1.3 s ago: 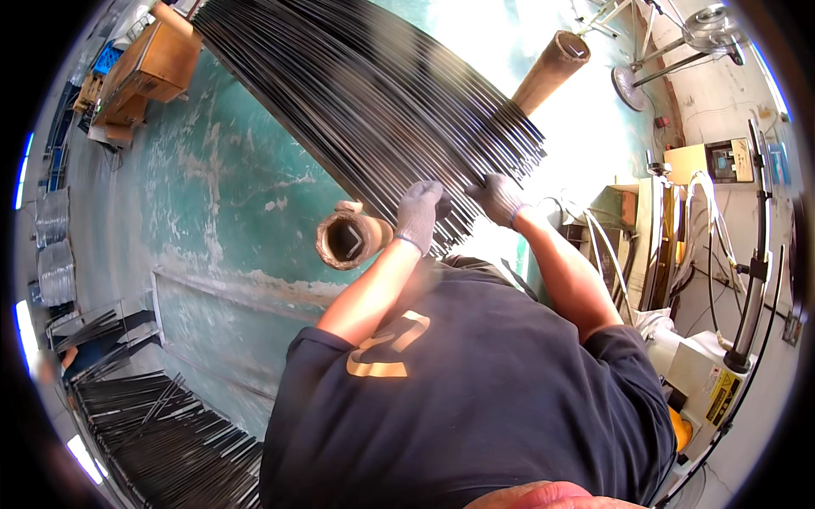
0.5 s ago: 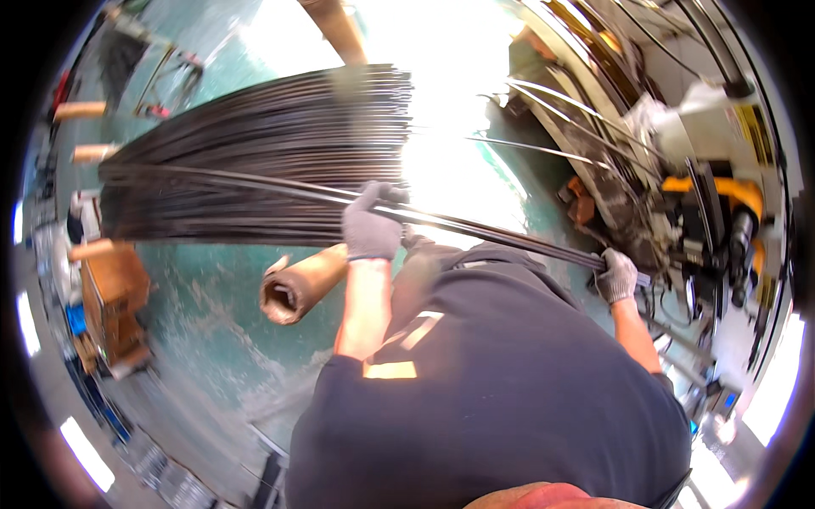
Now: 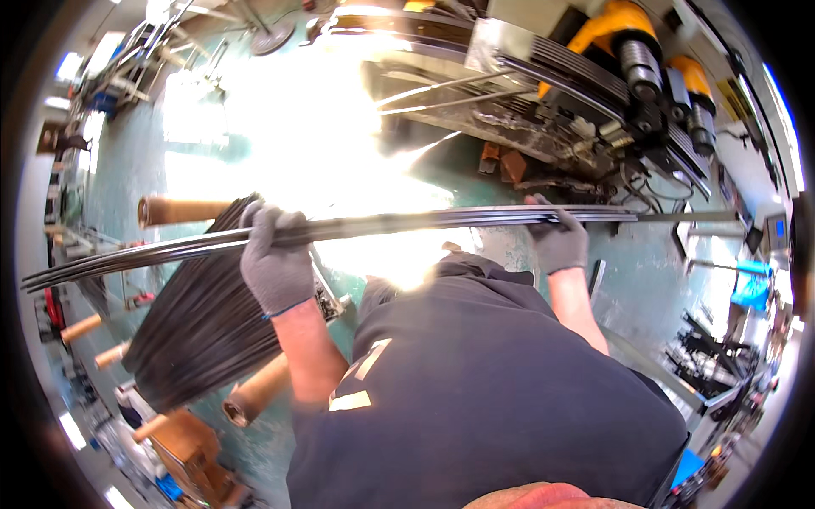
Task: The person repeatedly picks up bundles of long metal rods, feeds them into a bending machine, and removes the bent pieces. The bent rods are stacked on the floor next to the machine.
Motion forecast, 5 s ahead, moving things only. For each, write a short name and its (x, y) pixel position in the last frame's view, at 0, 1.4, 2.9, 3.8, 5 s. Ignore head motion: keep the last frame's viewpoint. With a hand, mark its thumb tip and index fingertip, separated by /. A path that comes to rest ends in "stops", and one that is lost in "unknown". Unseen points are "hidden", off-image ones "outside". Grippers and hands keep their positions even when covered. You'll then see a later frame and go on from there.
bundle of black metal rods: (382, 224) (521, 91) (555, 92) (529, 59) outside
left hand: (261, 217)/(256, 208) (353, 5)/(368, 3) (470, 17)/(482, 22) (464, 20)/(481, 26) (247, 26)/(264, 19)
right hand: (562, 211)/(541, 198) (681, 152)/(676, 150) (668, 135)/(654, 133) (604, 162)/(601, 167) (548, 218)/(543, 231)

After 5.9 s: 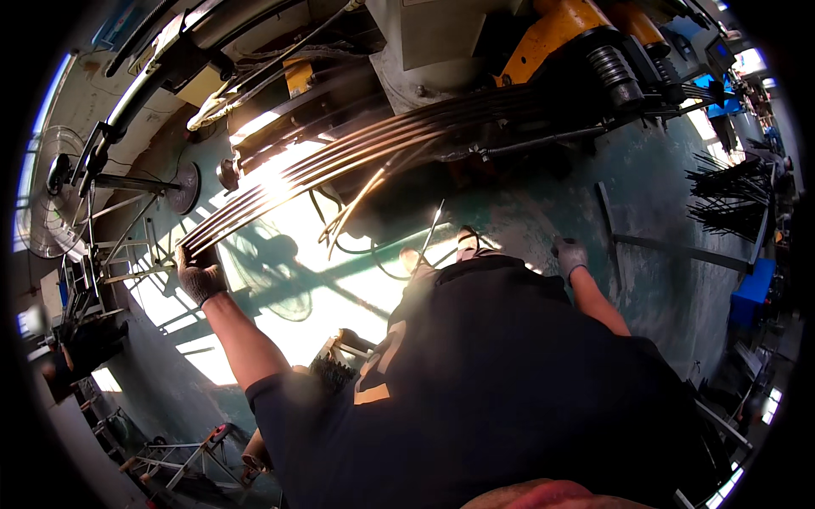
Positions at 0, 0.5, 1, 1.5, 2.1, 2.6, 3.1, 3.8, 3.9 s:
bundle of black metal rods: (439, 121) (446, 122) (506, 110) (506, 110) (506, 110) (563, 87) (593, 81) (640, 97) (640, 96)
left hand: (179, 246)/(184, 232) (173, 261)/(187, 239) (292, 257)/(308, 243) (352, 200)/(361, 198) (370, 197)/(380, 193) (319, 141)/(338, 110) unknown
right hand: (559, 235)/(556, 246) (553, 232)/(557, 241) (547, 194)/(547, 192) (550, 188)/(550, 188) (579, 186)/(582, 182) (643, 95)/(636, 90) (632, 71)/(619, 64) (603, 86)/(615, 67) (606, 86)/(616, 67)

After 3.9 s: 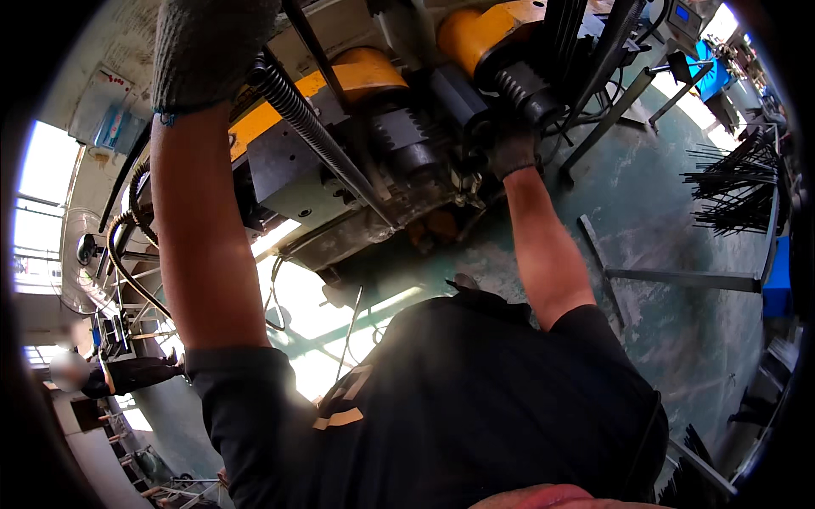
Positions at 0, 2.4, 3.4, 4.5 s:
bundle of black metal rods: (452, 150) (443, 173) (456, 182) (552, 502)
left hand: outside outside (237, 51)/(226, 62) outside
right hand: (484, 129)/(490, 100) (484, 126)/(477, 123) (507, 139)/(502, 120) outside

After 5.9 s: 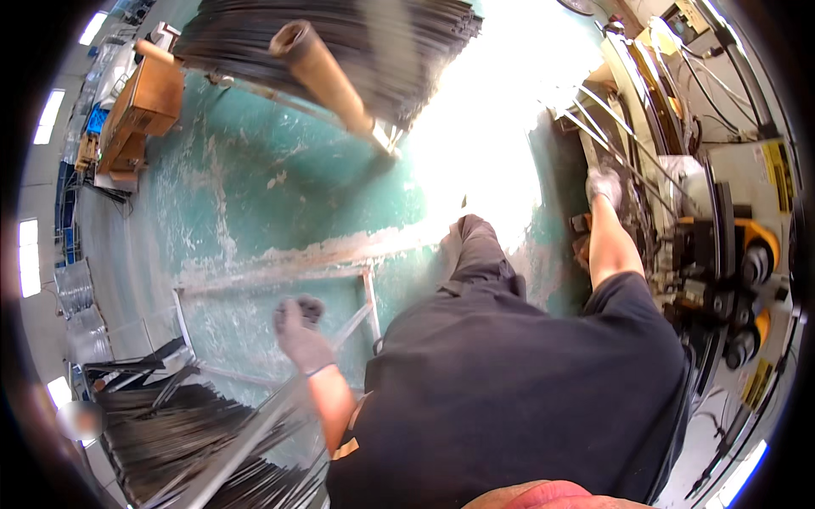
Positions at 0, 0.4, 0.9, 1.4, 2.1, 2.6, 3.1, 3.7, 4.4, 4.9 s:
bundle of black metal rods: hidden hidden hidden hidden hidden (359, 19) (382, 27) (390, 22) (466, 67) (653, 130)
left hand: (289, 299)/(297, 300) (265, 53)/(259, 60) (276, 45)/(271, 50) (284, 44)/(280, 46) (308, 18)/(303, 11) (380, 33)/(382, 34) (396, 24)/(401, 24) (406, 17)/(411, 16) outside (640, 11)/(646, 17)
right hand: (594, 169)/(608, 172) (617, 171)/(625, 185) (454, 55)/(477, 45) (399, 72)/(412, 55) (405, 48)/(417, 47) (395, 31)/(408, 38) (475, 48)/(482, 59) (464, 54)/(477, 49) (655, 298)/(662, 294) (657, 269)/(658, 263)

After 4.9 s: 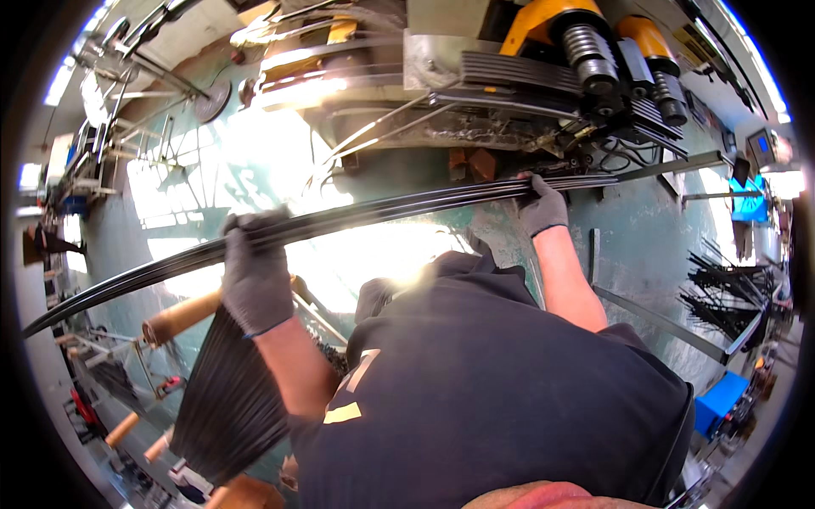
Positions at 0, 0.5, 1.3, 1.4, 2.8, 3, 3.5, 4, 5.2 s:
bundle of black metal rods: (388, 209) (442, 148) (477, 105) (478, 107) (465, 103) (453, 107) (402, 88) (392, 92) (434, 144)
left hand: (225, 237)/(229, 220) (214, 117)/(230, 106) (348, 65)/(362, 65) (358, 64)/(371, 65) (350, 59)/(363, 56) (411, 69)/(406, 61) (197, 119)/(210, 104) (184, 131)/(189, 121) (256, 153)/(274, 149)
right hand: (538, 179)/(532, 176) (647, 153)/(634, 147) (626, 99)/(616, 102) (623, 98)/(616, 104) (607, 167)/(601, 174) (578, 157)/(575, 156) (553, 204)/(545, 211) (523, 228)/(516, 237) (516, 205)/(519, 203)

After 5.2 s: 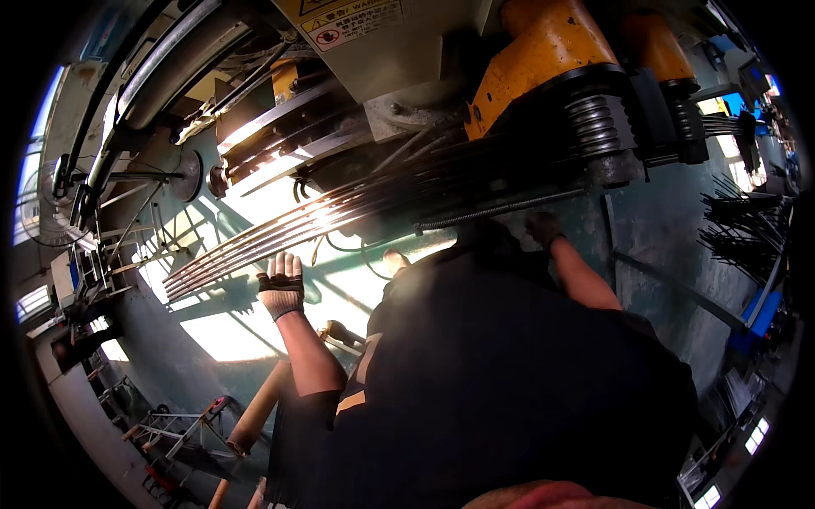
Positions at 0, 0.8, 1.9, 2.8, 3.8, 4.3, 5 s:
bundle of black metal rods: (427, 181) (427, 181) (458, 113) (568, 117) (571, 118) (557, 119) (555, 111)
left hand: (257, 271)/(272, 255) (338, 208)/(346, 202) (130, 240)/(131, 208) unknown
right hand: (526, 225)/(528, 220) (560, 226)/(559, 226) (658, 125)/(641, 110) (610, 119)/(626, 95) (638, 105)/(636, 92) (613, 96)/(610, 78) (608, 126)/(602, 108)

